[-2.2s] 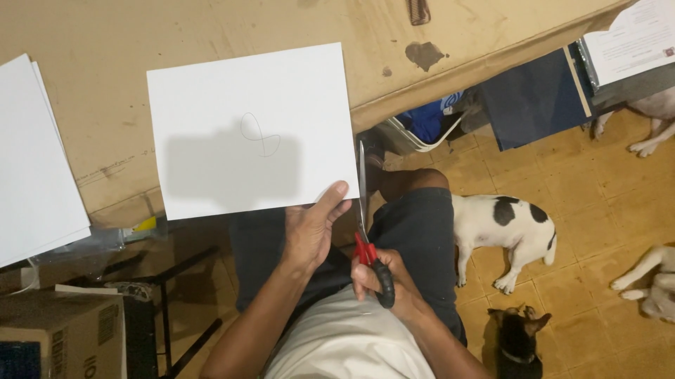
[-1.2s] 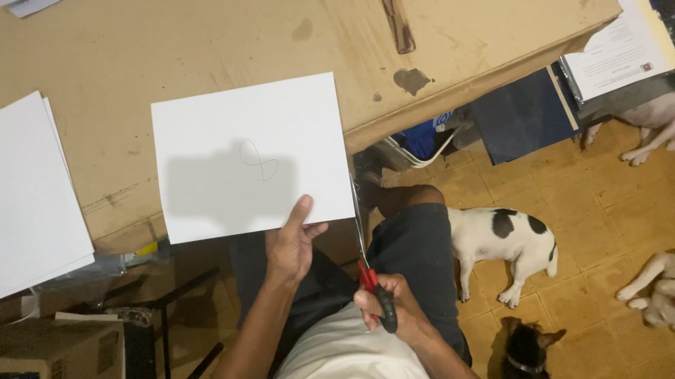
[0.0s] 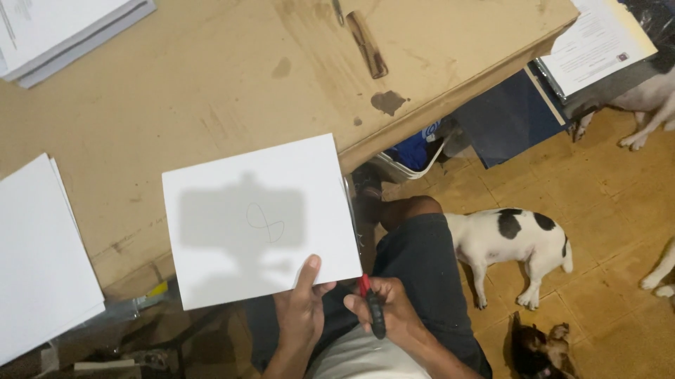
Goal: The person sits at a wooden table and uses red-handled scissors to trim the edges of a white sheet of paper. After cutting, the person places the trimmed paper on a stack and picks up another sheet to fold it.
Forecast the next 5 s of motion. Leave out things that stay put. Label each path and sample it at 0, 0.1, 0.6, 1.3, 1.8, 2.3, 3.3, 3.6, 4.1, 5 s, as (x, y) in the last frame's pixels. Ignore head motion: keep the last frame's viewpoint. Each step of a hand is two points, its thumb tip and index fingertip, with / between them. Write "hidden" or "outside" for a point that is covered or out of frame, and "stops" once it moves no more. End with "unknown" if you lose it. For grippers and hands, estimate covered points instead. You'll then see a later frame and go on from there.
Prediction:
white paper block with a pencil mark: (262, 221) (261, 222) (260, 223) (261, 223) (265, 233) (268, 239) (270, 258) (268, 261) (267, 261) (265, 214)
left hand: (315, 256)/(292, 237) (314, 257)/(292, 237) (313, 260)/(284, 237) (315, 259)/(287, 239) (320, 272)/(297, 249) (323, 276)/(294, 253) (324, 298)/(299, 272) (323, 302)/(298, 274) (323, 304)/(301, 275) (322, 255)/(305, 235)
right hand: (343, 297)/(364, 308) (342, 296)/(361, 309) (343, 297)/(367, 311) (346, 295)/(366, 311) (352, 299)/(354, 303) (347, 301)/(351, 306) (349, 287)/(351, 297) (346, 291)/(354, 302) (349, 298)/(359, 308) (351, 301)/(362, 311)

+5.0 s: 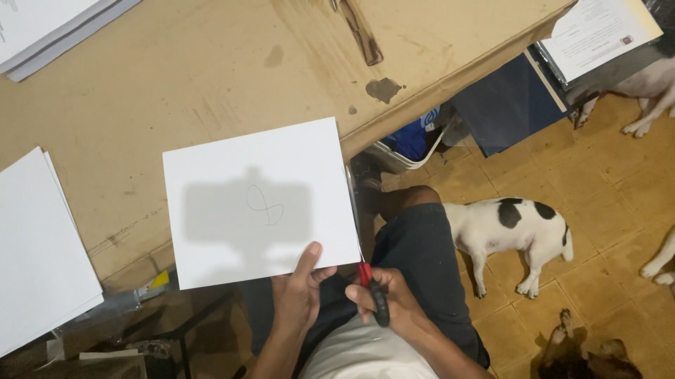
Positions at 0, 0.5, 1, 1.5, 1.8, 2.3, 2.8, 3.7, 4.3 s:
red-handled scissors: (365, 270) (366, 273) (367, 273) (361, 258) (365, 281) (375, 281) (397, 250) (425, 246) (424, 247)
white paper block with a pencil mark: (260, 204) (260, 209) (263, 208) (248, 187) (259, 208) (268, 227) (231, 183) (236, 182) (240, 186)
left hand: (318, 244)/(302, 225) (319, 250)/(304, 232) (320, 250)/(304, 231) (296, 236)/(289, 227) (313, 250)/(315, 247) (323, 265)/(317, 249) (289, 218)/(286, 217) (260, 238)/(263, 233) (240, 245)/(241, 233)
right hand: (347, 289)/(359, 299) (343, 283)/(355, 296) (344, 285)/(365, 299) (342, 276)/(358, 296) (349, 299)/(359, 322) (352, 288)/(368, 307) (419, 240)/(404, 274) (436, 249)/(424, 274) (431, 252)/(422, 273)

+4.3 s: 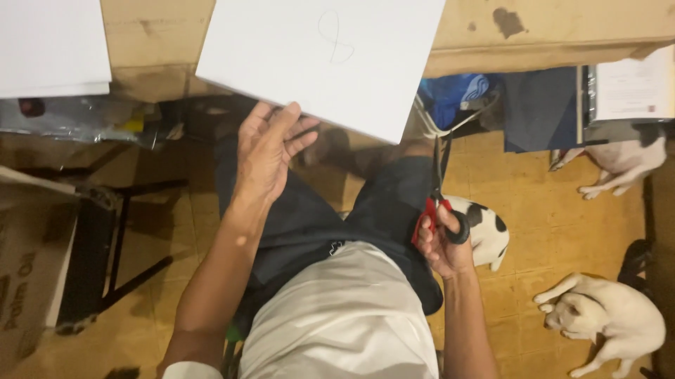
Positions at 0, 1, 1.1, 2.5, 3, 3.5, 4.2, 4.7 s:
red-handled scissors: (438, 198) (436, 183) (437, 185) (515, 49) (505, 10) outside outside outside
white paper block with a pencil mark: (325, 42) (344, 32) (350, 23) outside outside (275, 3) (293, 54) (360, 84)
left hand: (295, 106)/(293, 98) (324, 106)/(318, 103) (340, 97)/(326, 94) (304, 116)/(327, 117) (279, 126)/(295, 131) (269, 114)/(270, 110) (345, 174)/(356, 163) (255, 127)/(263, 104)
right hand: (442, 204)/(423, 221) (429, 193)/(416, 205) (431, 195)/(418, 206) (479, 96)/(497, 80) (488, 56)/(506, 63) outside (373, 123)/(359, 109) (446, 118)/(435, 97)

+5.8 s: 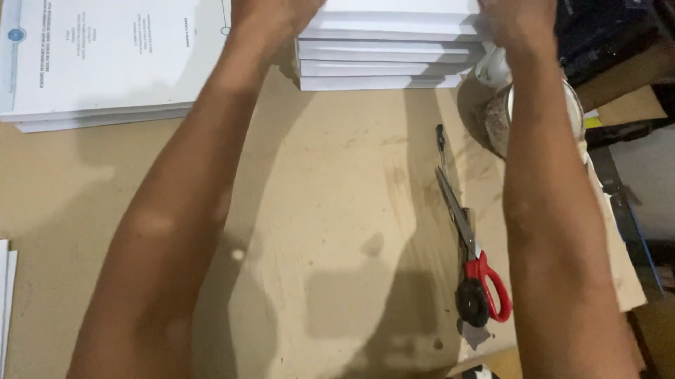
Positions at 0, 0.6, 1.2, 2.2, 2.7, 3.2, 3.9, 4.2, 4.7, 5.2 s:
white paper block with a pencil mark: (395, 11) outside outside outside outside outside hidden hidden hidden hidden
printed booklet with a blue stripe: (111, 53) (111, 53) (122, 45) (296, 305) (289, 308) stops
folded white sheet: (4, 305) (4, 305) (4, 305) (4, 305) outside outside outside outside outside outside
left hand: outside outside (174, 123)/(143, 48) outside (37, 376)/outside outside outside outside outside outside
right hand: (471, 3)/outside outside/(496, 15) (370, 90)/(356, 80) (389, 312)/(401, 252) outside/(456, 373) outside/(429, 376) outside outside outside outside

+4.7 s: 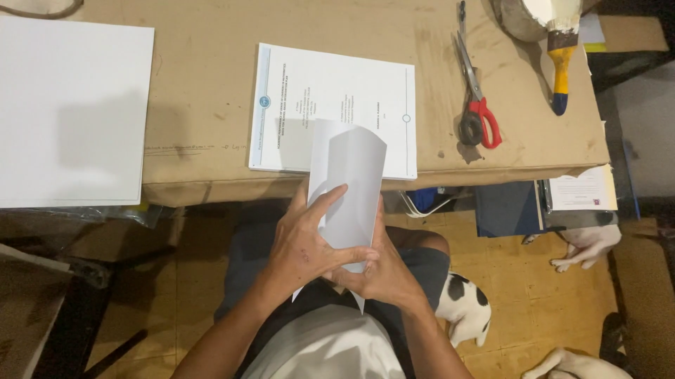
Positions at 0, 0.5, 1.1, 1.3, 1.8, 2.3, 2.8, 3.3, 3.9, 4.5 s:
folded white sheet: (346, 200) (348, 193) (303, 104) (300, 105) (366, 157) (351, 181) (339, 172) (288, 153) (316, 174) (266, 133)
folded white sheet: hidden hidden (432, 162) (426, 161) (413, 176) (401, 190) (390, 202) (377, 175) (592, 229) (353, 141)
left hand: (373, 260)/(341, 186) (364, 255)/(347, 195) (212, 58)/(222, 71) (219, 50)/(232, 60) (410, 252)/(408, 198) (393, 265)/(382, 184) (359, 233)/(364, 175) (250, 131)/(263, 59) (375, 99)/(384, 89) (270, 194)/(231, 165)
right hand: (326, 279)/(372, 189) (329, 280)/(378, 185) (468, 193)/(468, 194) (464, 191)/(461, 190) (425, 212)/(445, 176) (388, 225)/(402, 180) (395, 216)/(408, 182) (402, 222)/(396, 207) (553, 266)/(553, 302) (398, 180)/(403, 171)

